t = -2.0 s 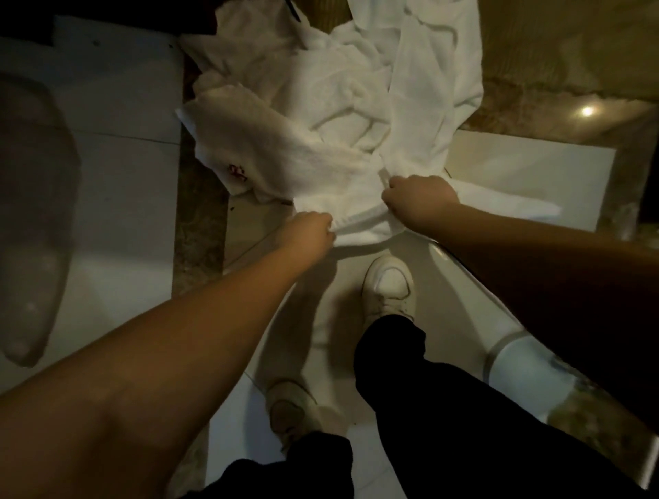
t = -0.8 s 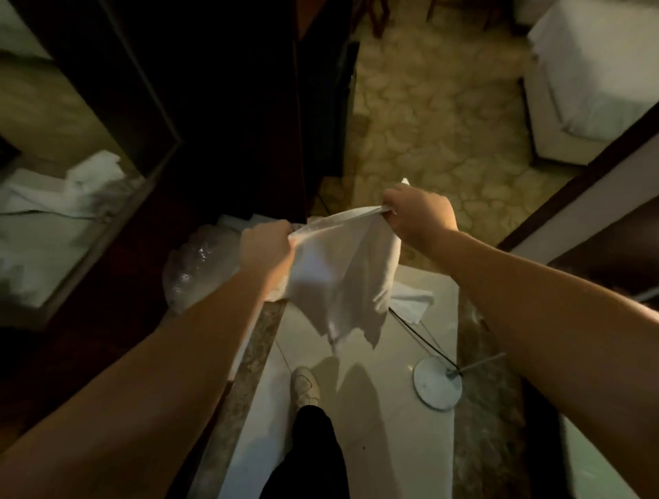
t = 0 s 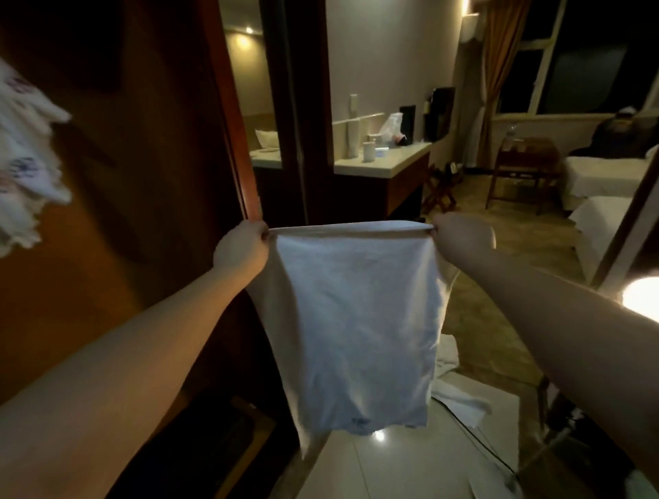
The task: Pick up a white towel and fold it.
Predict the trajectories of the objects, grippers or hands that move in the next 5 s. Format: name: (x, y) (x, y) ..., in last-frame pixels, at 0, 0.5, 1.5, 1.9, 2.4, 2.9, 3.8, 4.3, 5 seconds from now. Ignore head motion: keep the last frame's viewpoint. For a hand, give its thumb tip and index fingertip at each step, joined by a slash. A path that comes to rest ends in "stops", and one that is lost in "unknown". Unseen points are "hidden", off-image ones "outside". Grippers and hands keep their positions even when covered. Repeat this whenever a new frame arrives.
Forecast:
white towel with blue flower: (355, 324) (281, 413) outside outside outside outside outside outside outside
left hand: (265, 234)/(271, 239) (88, 261)/(92, 260) (39, 306)/(32, 297) (30, 334)/(38, 300) outside/(20, 328) outside outside outside outside
right hand: (445, 226)/(440, 235) (412, 236)/(401, 233) (277, 266)/(264, 266) (102, 396)/(80, 389) outside outside (207, 414)/(213, 378) (215, 384)/(232, 360) (227, 273)/(228, 278)

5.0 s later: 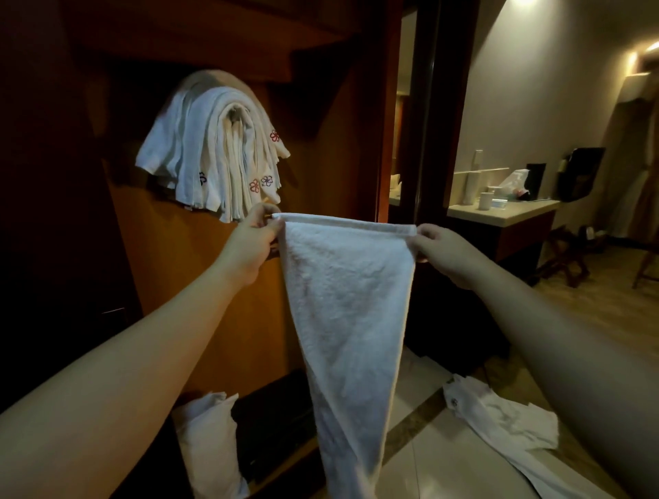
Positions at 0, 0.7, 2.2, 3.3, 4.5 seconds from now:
white towel with blue flower: (350, 340) (353, 371) (345, 442) (379, 377) (361, 327)
left hand: (280, 218)/(288, 216) (289, 233)/(292, 236) (349, 326)/(357, 326) (362, 308)/(371, 308) (359, 191)/(346, 197)
right hand: (401, 238)/(398, 242) (387, 277)/(379, 269) (337, 332)/(336, 314) (388, 257)/(370, 239) (391, 262)/(382, 273)

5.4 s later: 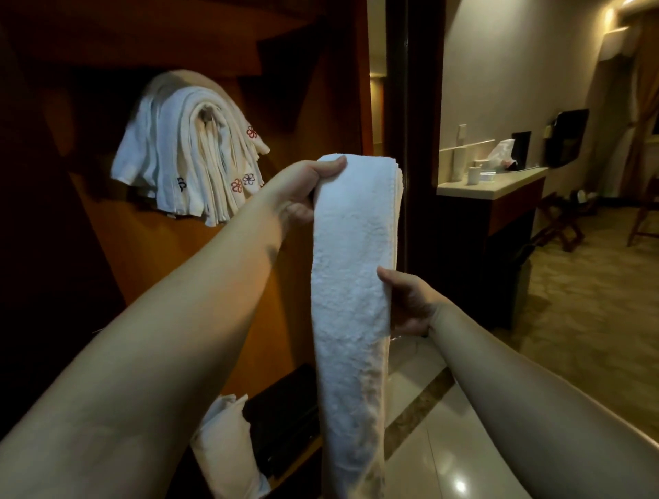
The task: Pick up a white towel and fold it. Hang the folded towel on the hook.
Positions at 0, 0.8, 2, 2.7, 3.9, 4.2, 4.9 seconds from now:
white towel with blue flower: (352, 319) (347, 293) (302, 136) (242, 116) (195, 81) (192, 84) (183, 86)
left hand: (351, 168)/(349, 179) (318, 217)/(334, 242) (241, 158)/(248, 170) (173, 102)/(191, 131) (152, 67)/(177, 91) (140, 88)/(163, 102) (146, 113)/(166, 144)
right hand: (373, 283)/(340, 289) (373, 220)/(348, 230) (352, 107)/(346, 135) (301, 102)/(296, 124) (242, 72)/(235, 93) (257, 104)/(250, 113) (257, 122)/(264, 137)

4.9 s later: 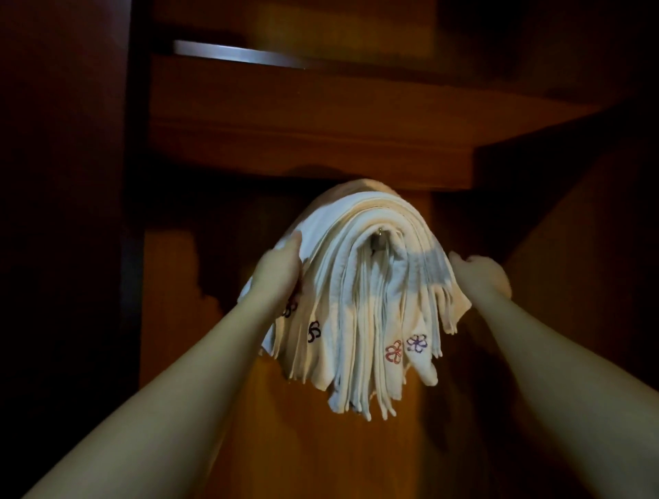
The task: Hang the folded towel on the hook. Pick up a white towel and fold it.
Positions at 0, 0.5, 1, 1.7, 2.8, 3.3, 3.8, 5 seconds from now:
white towel with blue flower: (355, 201) (376, 197) (385, 233) stops
left hand: (295, 233)/(306, 281) (312, 248)/(324, 270) (361, 318)/(357, 302) outside outside outside outside unknown
right hand: (455, 255)/(461, 279) (429, 248)/(412, 272) (479, 342)/(480, 336) outside unknown

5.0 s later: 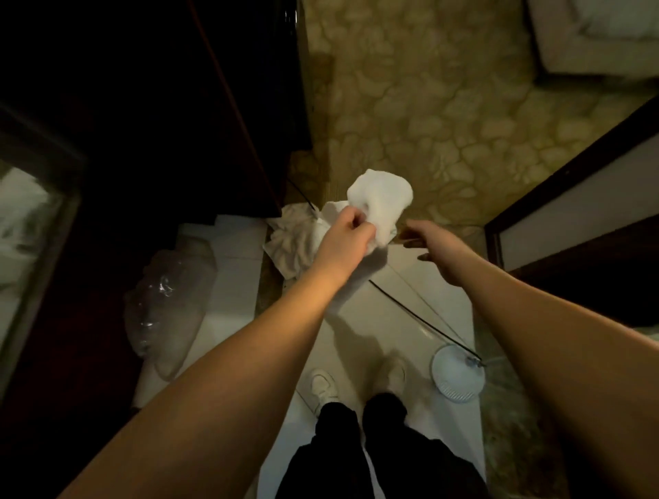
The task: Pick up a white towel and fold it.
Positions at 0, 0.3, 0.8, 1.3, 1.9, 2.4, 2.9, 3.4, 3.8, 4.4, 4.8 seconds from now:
white towel with red flower: (366, 221) (393, 290) outside hidden hidden hidden hidden hidden hidden hidden hidden
left hand: (369, 226)/(367, 230) (412, 288)/(411, 301) unknown
right hand: (405, 224)/(398, 233) (448, 213)/(410, 231) unknown

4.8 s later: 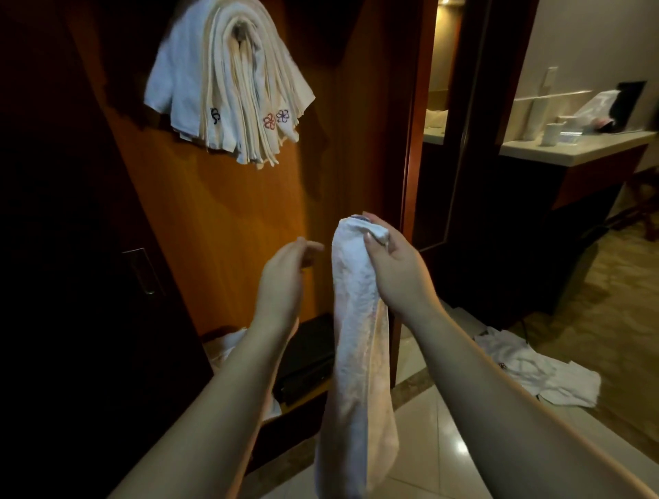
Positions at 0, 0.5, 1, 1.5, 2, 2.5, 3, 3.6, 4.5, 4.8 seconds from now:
white towel with red flower: (358, 360) (373, 329) (391, 323) (363, 316) (352, 298) (340, 307) (304, 311) (334, 317) (340, 315) (363, 315)
left hand: (304, 239)/(326, 243) (323, 268)/(330, 255) (340, 273)/(340, 245) (319, 197)/(309, 201) (288, 156)/(295, 170) (283, 153)/(294, 152) (283, 188)/(290, 168) (287, 204)/(294, 185) (291, 176)/(302, 177) (310, 189)/(317, 192)
right hand: (365, 231)/(357, 210) (403, 190)/(379, 191) (437, 193)/(411, 191) (422, 175)/(406, 179) (419, 148)/(398, 162) (386, 159)/(370, 164) (384, 207)/(376, 207) (376, 211)/(363, 195) (412, 174)/(383, 171) (409, 183)/(388, 186)

